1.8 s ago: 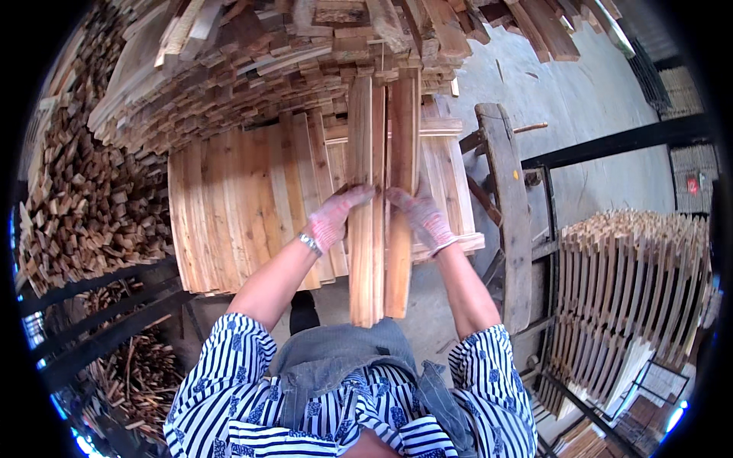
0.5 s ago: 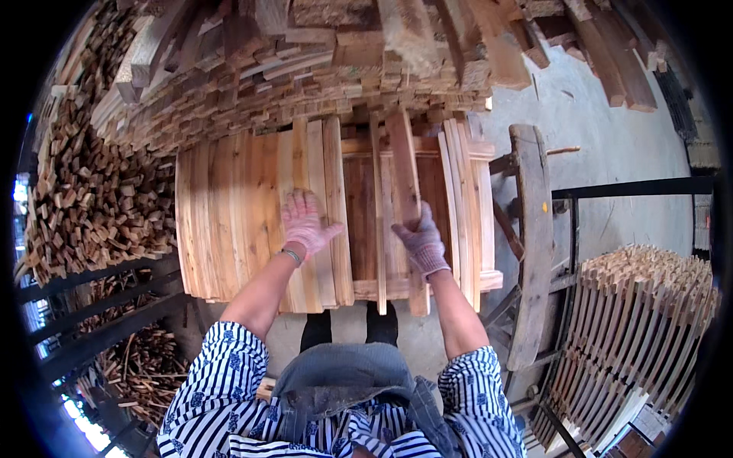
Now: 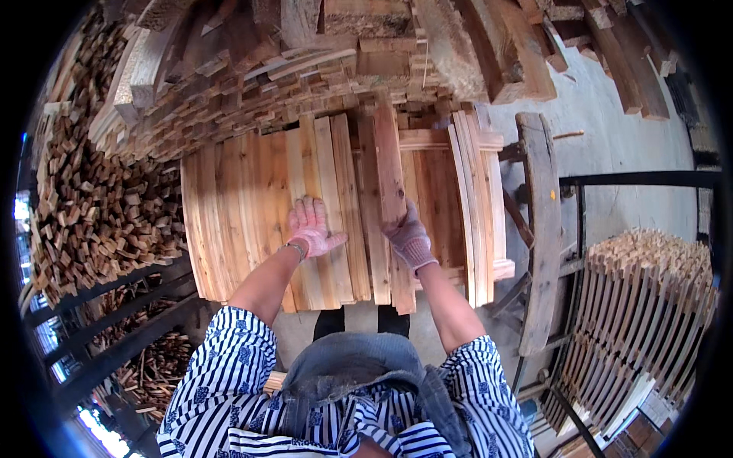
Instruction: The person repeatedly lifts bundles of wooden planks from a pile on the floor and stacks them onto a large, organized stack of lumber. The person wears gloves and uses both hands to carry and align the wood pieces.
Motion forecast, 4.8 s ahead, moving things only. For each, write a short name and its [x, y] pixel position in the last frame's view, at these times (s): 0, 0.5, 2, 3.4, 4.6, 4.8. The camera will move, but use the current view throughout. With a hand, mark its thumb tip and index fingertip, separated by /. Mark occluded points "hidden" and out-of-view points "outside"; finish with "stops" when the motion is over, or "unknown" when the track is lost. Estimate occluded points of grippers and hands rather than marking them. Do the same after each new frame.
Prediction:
bundle of wooden planks: [393, 200] [387, 208] [430, 199] hidden hidden hidden
left hand: [343, 240]/[315, 202] [342, 242]/[314, 201] [339, 241]/[312, 201] [322, 411]/[323, 409] [284, 413]/[298, 404] [285, 405]/[295, 396]
right hand: [382, 228]/[401, 203] [377, 225]/[393, 207] [416, 207]/[441, 181] [313, 349]/[304, 332] [265, 400]/[259, 381] [261, 402]/[259, 381]

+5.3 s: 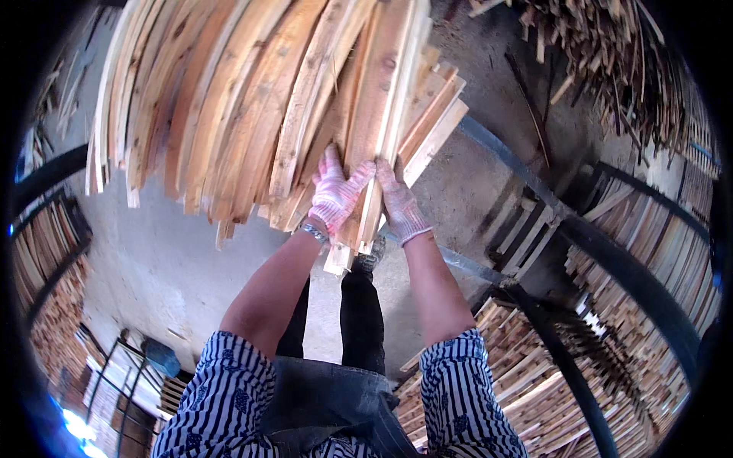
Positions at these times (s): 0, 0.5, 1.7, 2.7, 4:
bundle of wooden planks: [372, 132] [392, 145] outside outside [475, 445]
left hand: [377, 174]/[330, 152] [351, 163]/[325, 156] outside/[497, 401] outside [478, 416]/[481, 411]
right hand: [388, 163]/[387, 156] [386, 168]/[368, 168] outside/[509, 448] outside [472, 428]/[468, 425]

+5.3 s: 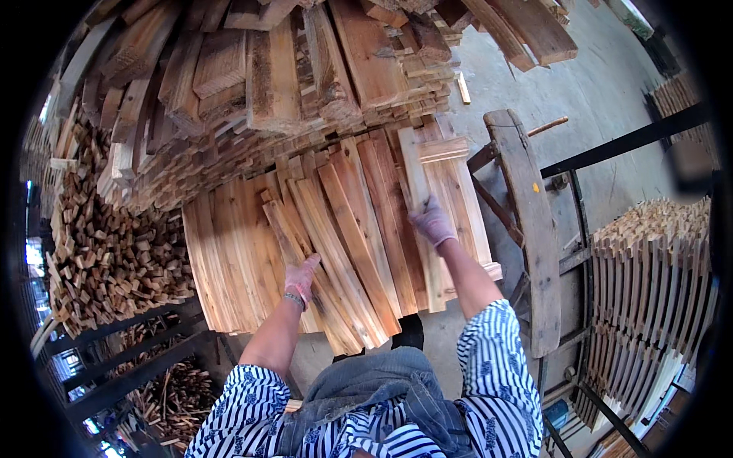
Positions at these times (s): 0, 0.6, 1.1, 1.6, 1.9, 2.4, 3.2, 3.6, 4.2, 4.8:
bundle of wooden planks: [329, 261] [328, 269] [331, 263] [315, 286] [308, 285] [351, 262] [348, 255] [401, 244] [385, 260] hidden
pale wooden plank: [421, 218] [434, 208] [428, 218] [428, 218] [428, 218] hidden hidden hidden hidden hidden
light wooden plank: hidden hidden hidden [329, 266] [334, 259] [420, 232] [433, 208] [444, 207] stops
left hand: [318, 256]/[308, 257] [324, 255]/[312, 259] [327, 252]/[320, 260] [311, 279]/[312, 276] [307, 280]/[303, 278] [356, 259]/[350, 256] [355, 259]/[346, 255] [402, 238]/[404, 235] [391, 234]/[391, 232] [373, 303]/[368, 298]
right hand: [413, 213]/[426, 202] [427, 202]/[445, 191] [346, 250]/[374, 225] [336, 276]/[358, 243] [343, 273]/[364, 242] [415, 230]/[428, 215] [419, 212]/[434, 188] [408, 242]/[419, 221] [436, 218]/[455, 203] [444, 212]/[458, 192]

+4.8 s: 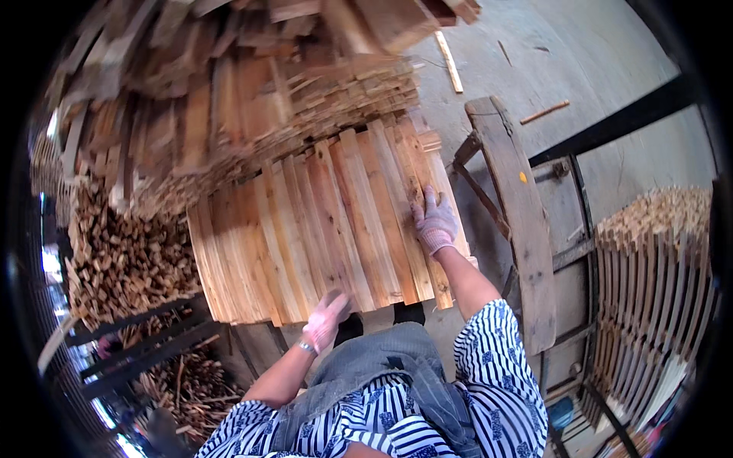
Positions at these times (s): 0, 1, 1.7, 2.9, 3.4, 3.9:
bundle of wooden planks: hidden [288, 408] [288, 408] [284, 401] [278, 412] [291, 427]
left hand: [344, 298]/[344, 292] [324, 427]/[330, 420] [321, 431]/[331, 425] [298, 412]/[303, 404] [287, 421]/[294, 416] [295, 432]/[303, 424]
right hand: [415, 207]/[431, 187] [320, 386]/[319, 372] [283, 397]/[292, 389] [276, 407]/[285, 398] [276, 418]/[281, 410] [285, 431]/[295, 429]

